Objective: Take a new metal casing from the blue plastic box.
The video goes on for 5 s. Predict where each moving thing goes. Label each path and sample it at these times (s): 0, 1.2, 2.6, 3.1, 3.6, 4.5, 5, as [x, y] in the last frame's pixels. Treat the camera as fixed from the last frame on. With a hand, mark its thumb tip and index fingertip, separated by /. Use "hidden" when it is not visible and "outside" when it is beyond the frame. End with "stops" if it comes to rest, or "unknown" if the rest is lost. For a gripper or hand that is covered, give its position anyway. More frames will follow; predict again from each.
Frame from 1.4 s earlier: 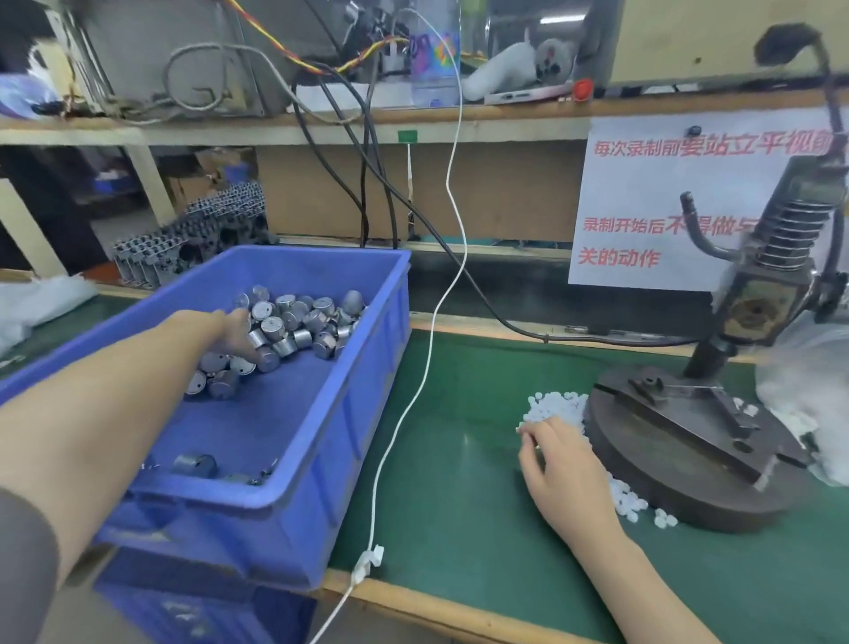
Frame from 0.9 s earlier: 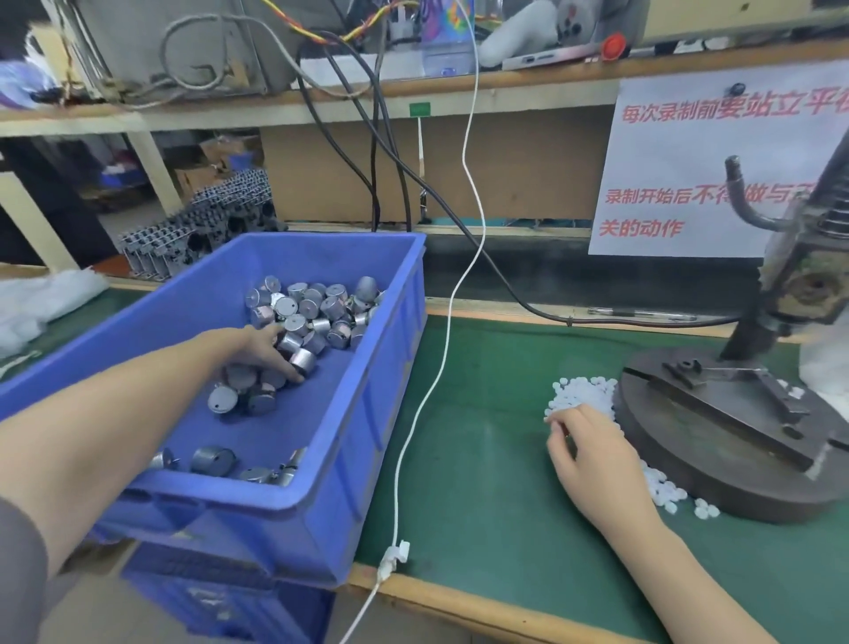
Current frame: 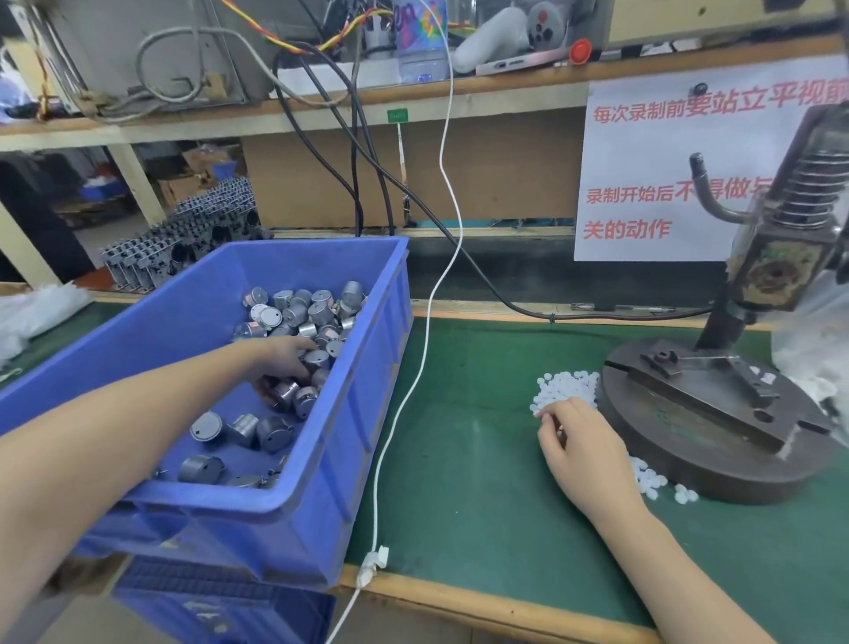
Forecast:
first handful of metal casings: [289, 385] [464, 254] [480, 385] stops
second handful of metal casings: hidden hidden hidden hidden [310, 373] [440, 389] [438, 390]
left hand: [305, 381]/[321, 361] [473, 250]/[495, 234] [328, 392]/[327, 353] unknown

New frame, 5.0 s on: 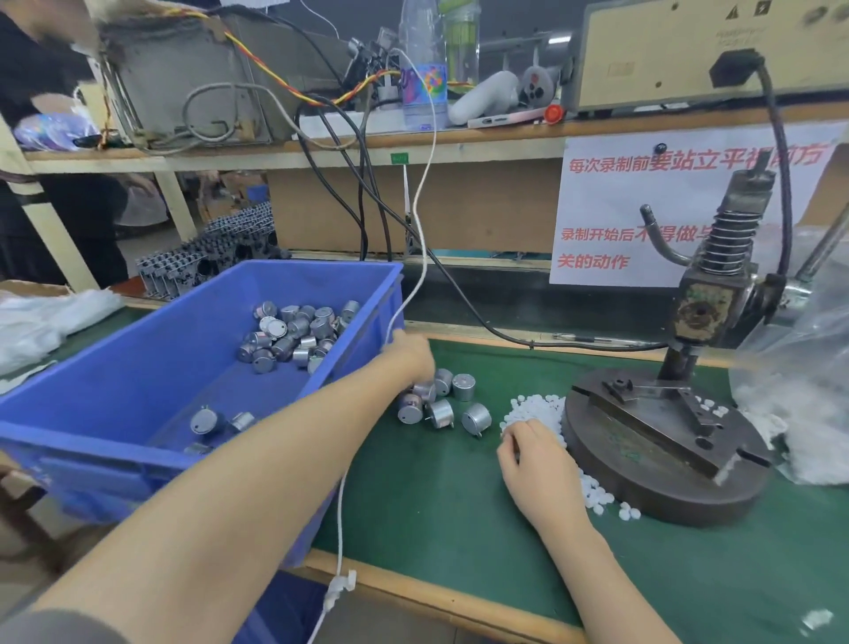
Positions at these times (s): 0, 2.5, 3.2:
third handful of metal casings: hidden [277, 428] [419, 272]
left hand: [423, 366]/[418, 353] [275, 441]/[284, 427] [423, 288]/[440, 274]

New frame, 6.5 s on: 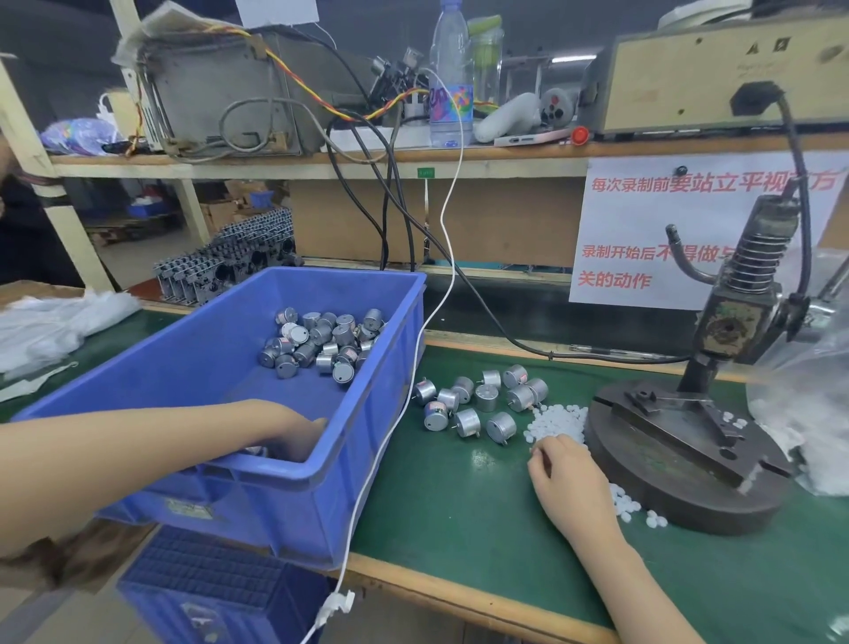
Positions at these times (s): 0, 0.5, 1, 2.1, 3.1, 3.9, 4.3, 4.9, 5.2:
fourth handful of metal casings: hidden hidden [284, 445] [501, 301] [448, 374] stops
fifth handful of metal casings: hidden hidden hidden hidden hidden [246, 441] [294, 444] [296, 435] [295, 360]

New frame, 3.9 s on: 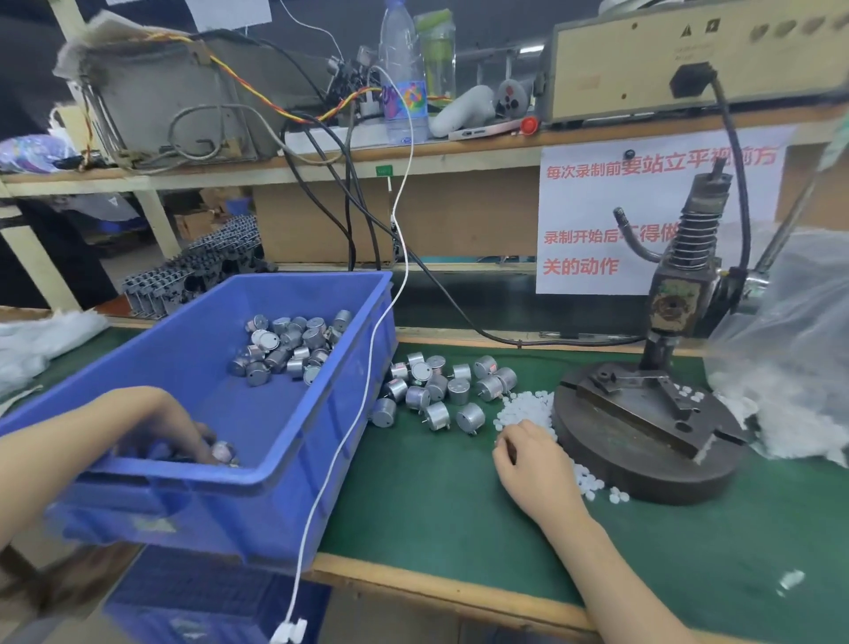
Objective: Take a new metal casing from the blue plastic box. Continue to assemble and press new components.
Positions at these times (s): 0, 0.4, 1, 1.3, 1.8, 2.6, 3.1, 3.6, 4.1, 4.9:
fifth handful of metal casings: [216, 451] [266, 451] [265, 442] [258, 367] [455, 408] [461, 428] [439, 431] [413, 423] [417, 415] [413, 431]
round silver metal casing: hidden hidden hidden hidden [420, 525] [433, 517] [430, 495] [486, 444] [546, 461] [564, 450]
left hand: [213, 484]/[217, 458] [266, 456]/[282, 422] [268, 452]/[284, 444] [270, 374]/[283, 365] [455, 394]/[465, 374] [475, 393]/[466, 390] [444, 410]/[441, 409] [435, 421]/[424, 390] [464, 437]/[457, 402] [526, 443]/[518, 442]
right hand: [501, 434]/[505, 448] [504, 433]/[508, 448] [505, 432]/[508, 446] [504, 432]/[509, 448] [499, 460]/[508, 463] [429, 503]/[430, 484] [402, 504]/[409, 469] [457, 445]/[474, 422] [519, 464]/[539, 441] [553, 441]/[552, 431]

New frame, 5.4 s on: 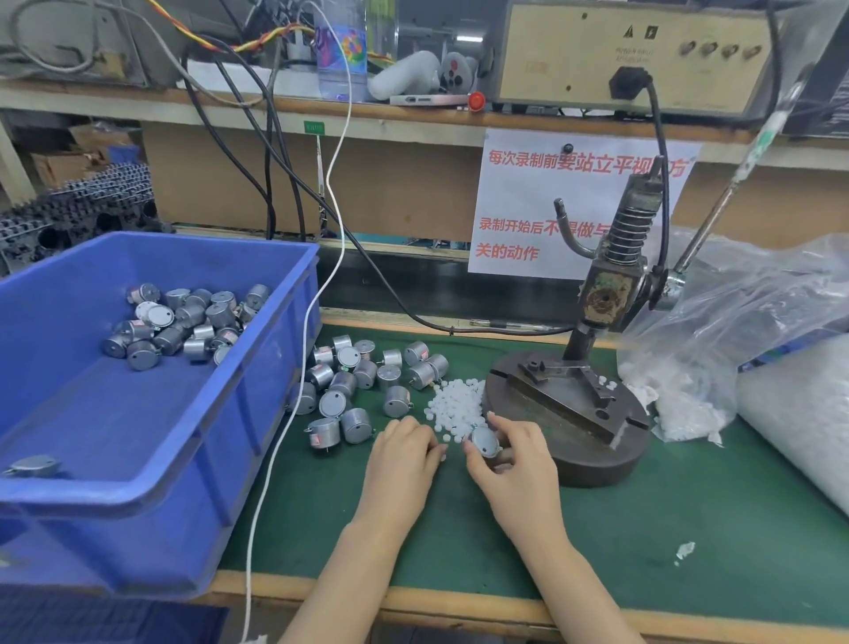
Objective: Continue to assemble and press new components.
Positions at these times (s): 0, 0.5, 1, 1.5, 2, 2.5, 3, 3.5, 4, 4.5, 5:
round silver metal casing: [487, 442] [461, 441] [451, 448] [445, 450] [463, 435] [484, 417] [575, 385] stops
metal press lever: [739, 178] [739, 178] [739, 178] [739, 178] [739, 178] [739, 178] [739, 178] [739, 178] [739, 178] [763, 235] [738, 177]
left hand: [445, 432]/[435, 439] [424, 422]/[425, 433] [422, 423]/[425, 435] [423, 424]/[425, 433] [420, 421]/[423, 434] [422, 425]/[425, 436] [440, 429]/[436, 434] [456, 420]/[447, 409] [457, 418]/[445, 411] [455, 417]/[448, 414] [450, 416]/[446, 402]
right hand: [464, 442]/[481, 416] [464, 426]/[458, 395] [449, 435]/[448, 398] [441, 441]/[444, 399] [430, 443]/[431, 401] [470, 421]/[496, 375] [558, 389]/[573, 363] [553, 375]/[593, 374] [643, 336]/[693, 302] [676, 265]/[692, 264] [647, 362]/[678, 328]

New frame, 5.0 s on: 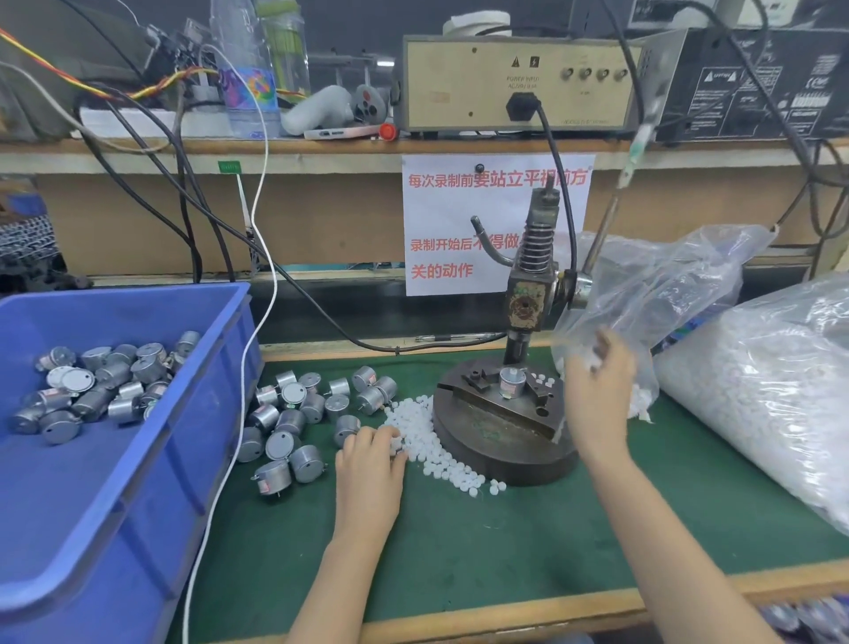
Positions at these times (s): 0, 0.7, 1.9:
round silver metal casing: [512, 382] [535, 408] hidden
left hand: [402, 437]/[397, 423] [393, 444]/[394, 441] [408, 447]/[406, 444]
right hand: [571, 357]/[594, 322] [515, 407]/[547, 358] [519, 489]/[534, 441]

